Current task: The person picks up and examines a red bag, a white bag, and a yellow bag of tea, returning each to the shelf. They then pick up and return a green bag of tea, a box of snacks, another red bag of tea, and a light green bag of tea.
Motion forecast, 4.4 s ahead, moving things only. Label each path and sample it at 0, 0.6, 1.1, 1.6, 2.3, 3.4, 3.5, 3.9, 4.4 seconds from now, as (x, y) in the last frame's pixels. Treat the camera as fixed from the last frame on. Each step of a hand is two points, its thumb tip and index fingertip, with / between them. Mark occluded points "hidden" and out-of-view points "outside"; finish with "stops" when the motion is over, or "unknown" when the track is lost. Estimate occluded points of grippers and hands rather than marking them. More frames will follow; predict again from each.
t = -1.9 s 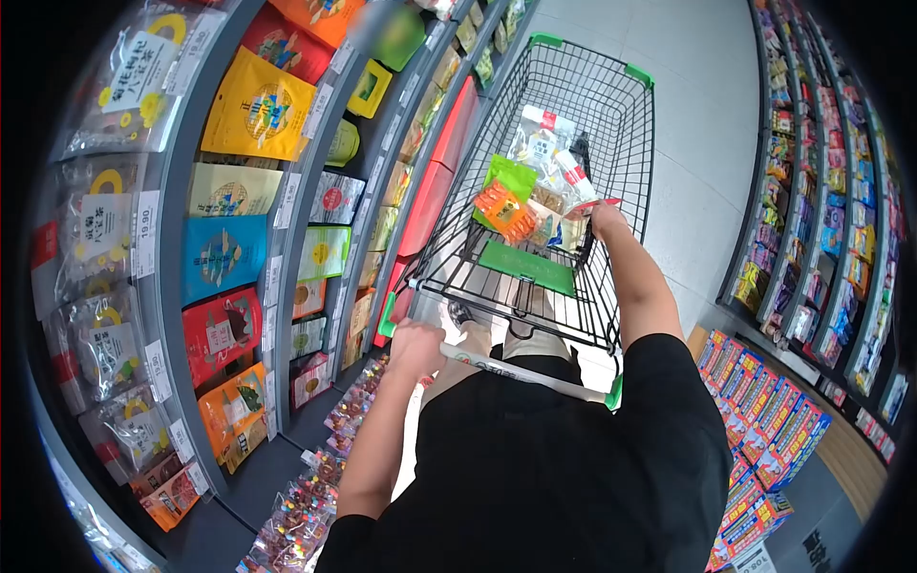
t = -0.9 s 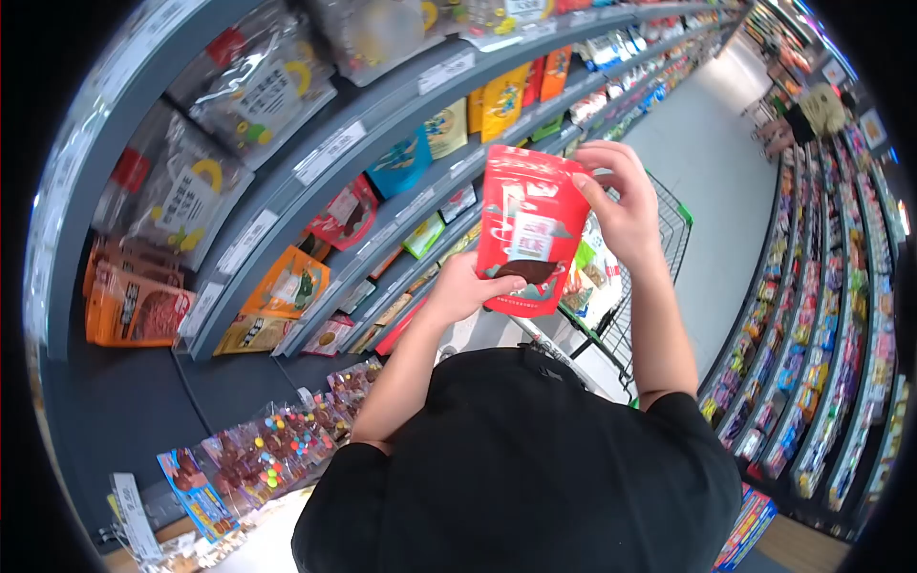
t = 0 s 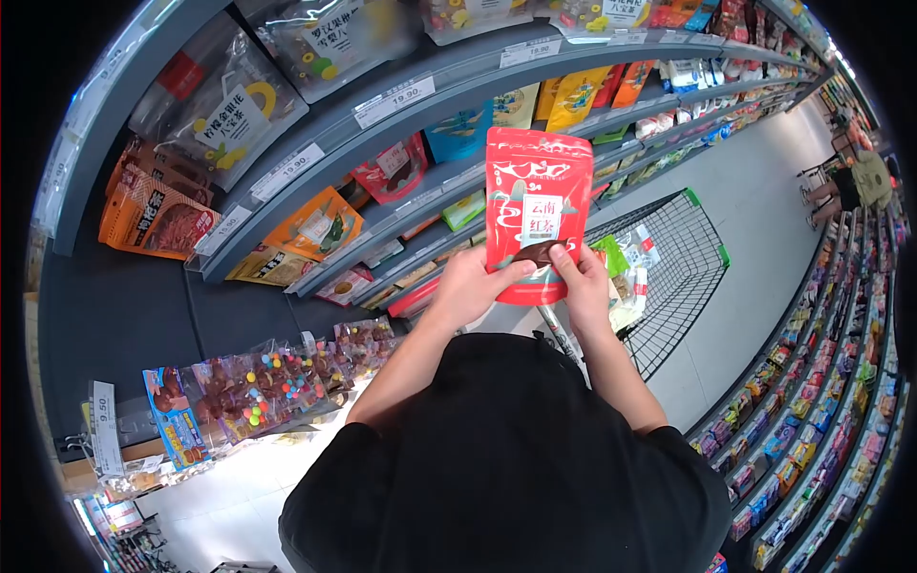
black wire shopping cart with green trim: (642, 284) (642, 284) (642, 284) (642, 284) (642, 284) (642, 284) (649, 283) (658, 293) (690, 294)
red Yunnan black tea pouch: (537, 215) (544, 239) (520, 221) (489, 202) (394, 175) stops
left hand: (527, 271)/(526, 260) (529, 250)/(537, 240) (495, 244)/(483, 229) (445, 231)/(445, 208) (360, 183)/(365, 191) (441, 245)/(424, 228) (499, 264)/(492, 248) (583, 308)/(571, 300) (606, 307)/(585, 306)
right hand: (552, 250)/(546, 240) (566, 251)/(511, 258) (524, 277)/(520, 259) (477, 249)/(488, 201) (416, 174)/(417, 161) (525, 266)/(529, 245) (565, 298)/(569, 281) (624, 371)/(625, 369) (649, 364)/(647, 360)

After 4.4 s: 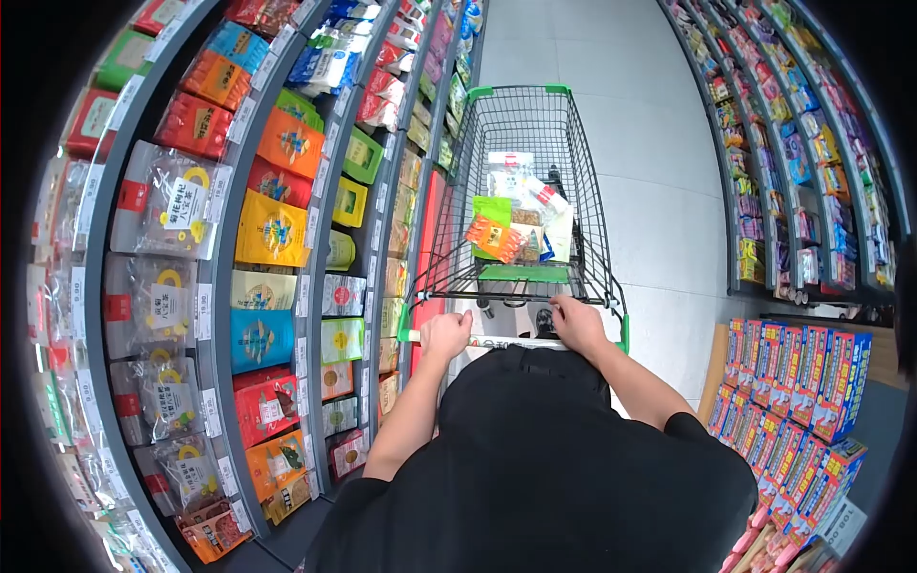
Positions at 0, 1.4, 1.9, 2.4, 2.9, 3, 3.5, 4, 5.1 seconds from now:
black wire shopping cart with green trim: (521, 212) (511, 178) (515, 151) (504, 140) (457, 167) stops
clear lemon honeysuckle tea pouch: (537, 203) (537, 203) (537, 203) (532, 190) (475, 99) (437, 106) (305, 183) (307, 215) (288, 250)
left hand: (471, 313)/(462, 326) (472, 289)/(464, 304) (463, 285)/(456, 295) (453, 273)/(448, 279) (430, 236)/(427, 243) (381, 211)/(388, 208) (283, 267)/(286, 253) (297, 294)/(289, 265) (275, 312)/(272, 291)
right hand: (557, 310)/(555, 305) (555, 225)/(555, 229) (550, 198)/(553, 204) (539, 186)/(543, 189) (492, 83)/(501, 87) (457, 84)/(466, 87) (300, 206)/(309, 171) (311, 240)/(305, 203) (297, 237)/(294, 219)

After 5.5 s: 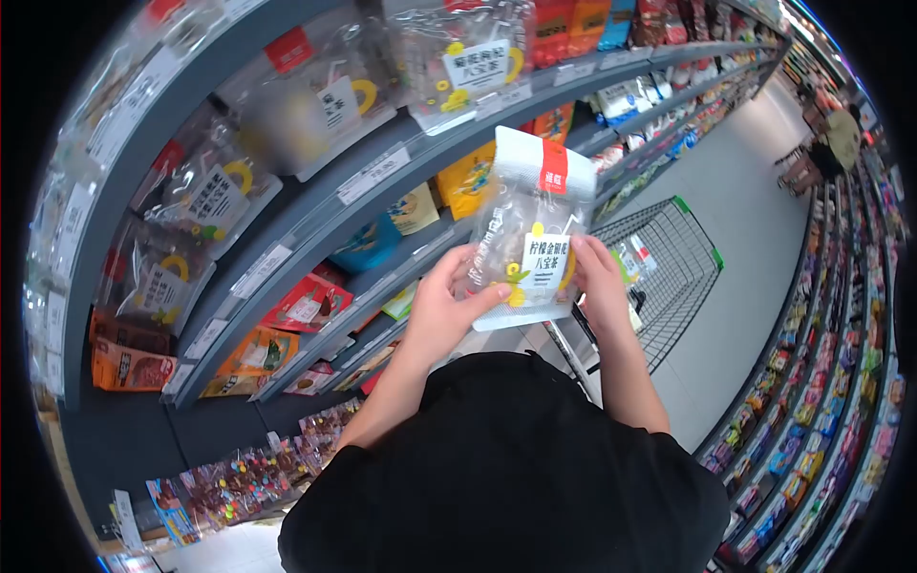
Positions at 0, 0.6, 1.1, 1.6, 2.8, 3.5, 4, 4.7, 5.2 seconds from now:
black wire shopping cart with green trim: (638, 286) (638, 286) (638, 286) (638, 286) (648, 285) (652, 278) (648, 269) (655, 284) (655, 284)
clear lemon honeysuckle tea pouch: (532, 232) (597, 269) (280, 289) (158, 297) stops
clear chrysanthemum tea pouch: (635, 258) (635, 258) (635, 258) (635, 258) (635, 258) (635, 258) (639, 251) (684, 212) (540, 229)
left hand: (507, 292)/(491, 248) (574, 393)/(582, 301) (243, 327)/(206, 291) (140, 339)/(117, 347) (564, 316)/(561, 312) (569, 353)/(566, 353) (573, 342)/(570, 343) (602, 227)/(604, 229) (512, 284)/(498, 248)
right hand: (576, 241)/(564, 236) (593, 262)/(560, 252) (368, 266)/(352, 186) (178, 274)/(178, 248) (644, 330)/(647, 326) (634, 292)/(637, 300) (637, 274)/(636, 278) (699, 266)/(700, 270) (583, 249)/(590, 216)

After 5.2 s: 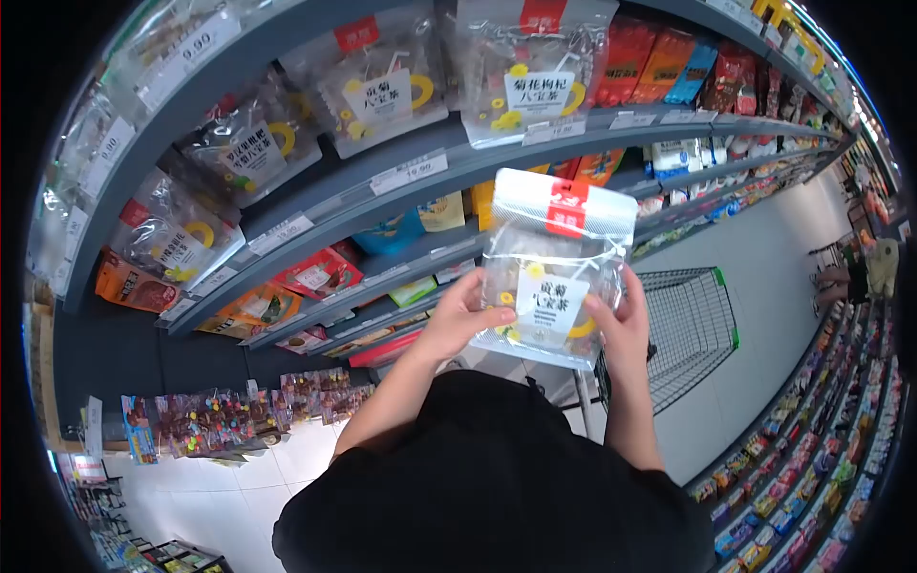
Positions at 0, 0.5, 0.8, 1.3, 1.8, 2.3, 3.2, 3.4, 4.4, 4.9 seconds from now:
black wire shopping cart with green trim: (662, 341) (662, 341) (662, 341) (662, 341) (662, 341) (662, 341) (659, 344) (666, 347) (726, 313) (751, 292)
clear chrysanthemum tea pouch: (553, 269) (462, 261) (455, 281) (497, 300) (440, 237) (365, 104) (377, 101) (377, 101) hidden hidden
left hand: (512, 314)/(510, 275) (425, 311)/(425, 273) (407, 361)/(412, 286) (425, 448)/(457, 419) (349, 296)/(309, 223) (319, 130)/(290, 128) (586, 341)/(615, 319) (580, 339)/(578, 336) (681, 300)/(678, 295) (722, 285)/(719, 280)
right hand: (589, 300)/(606, 268) (497, 279)/(509, 257) (512, 256)/(483, 254) (460, 250)/(433, 286) (566, 204)/(528, 161) (423, 115)/(436, 79) (589, 427)/(598, 431) (606, 435)/(612, 438) (703, 378)/(702, 388) (741, 355)/(742, 365)

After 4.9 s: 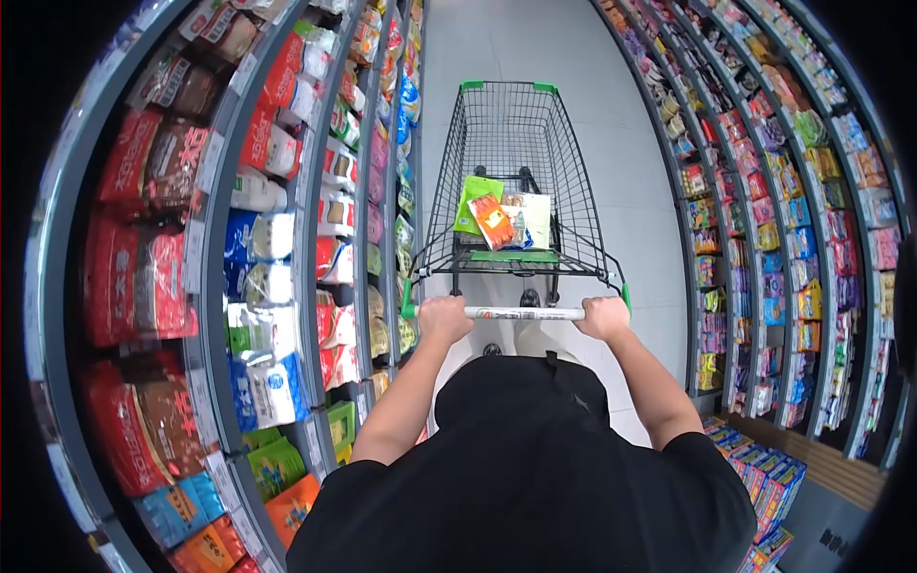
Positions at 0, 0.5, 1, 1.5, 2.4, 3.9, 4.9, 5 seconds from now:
black wire shopping cart with green trim: (507, 201) (513, 112) (501, 61) (483, 37) outside outside outside outside
left hand: (466, 314)/(459, 314) (469, 211)/(465, 211) (468, 143)/(462, 145) (460, 98)/(456, 99) (455, 40)/(450, 42) outside outside outside
right hand: (575, 318)/(590, 316) (574, 213)/(588, 211) (562, 140)/(576, 141) (549, 94)/(561, 95) (528, 37)/(538, 38) outside outside outside

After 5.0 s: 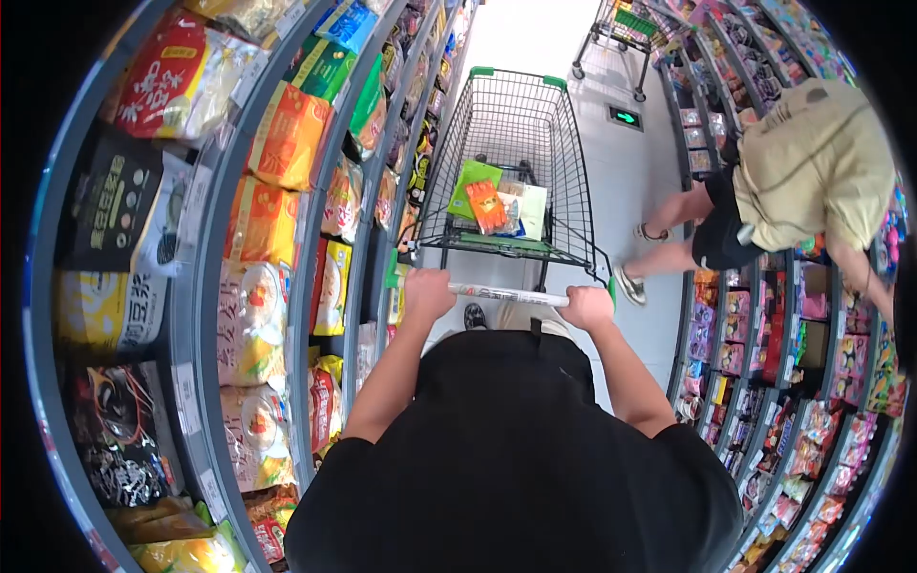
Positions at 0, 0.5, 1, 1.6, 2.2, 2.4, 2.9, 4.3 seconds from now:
black wire shopping cart with green trim: (510, 186) (528, 124) (532, 112) (527, 127) (514, 187) (510, 206) (523, 266) (483, 523)
left hand: (447, 289)/(443, 287) (461, 214)/(458, 213) (464, 200)/(461, 198) (460, 219)/(457, 217) (447, 287)/(442, 283) (440, 307)/(435, 305) (452, 374)/(447, 373) (434, 550)/(433, 547)
right hand: (559, 305)/(571, 301) (570, 233)/(581, 233) (574, 218)/(584, 219) (568, 236)/(581, 238) (557, 308)/(570, 306) (551, 330)/(563, 328) (561, 390)/(571, 385) (515, 564)/(525, 557)

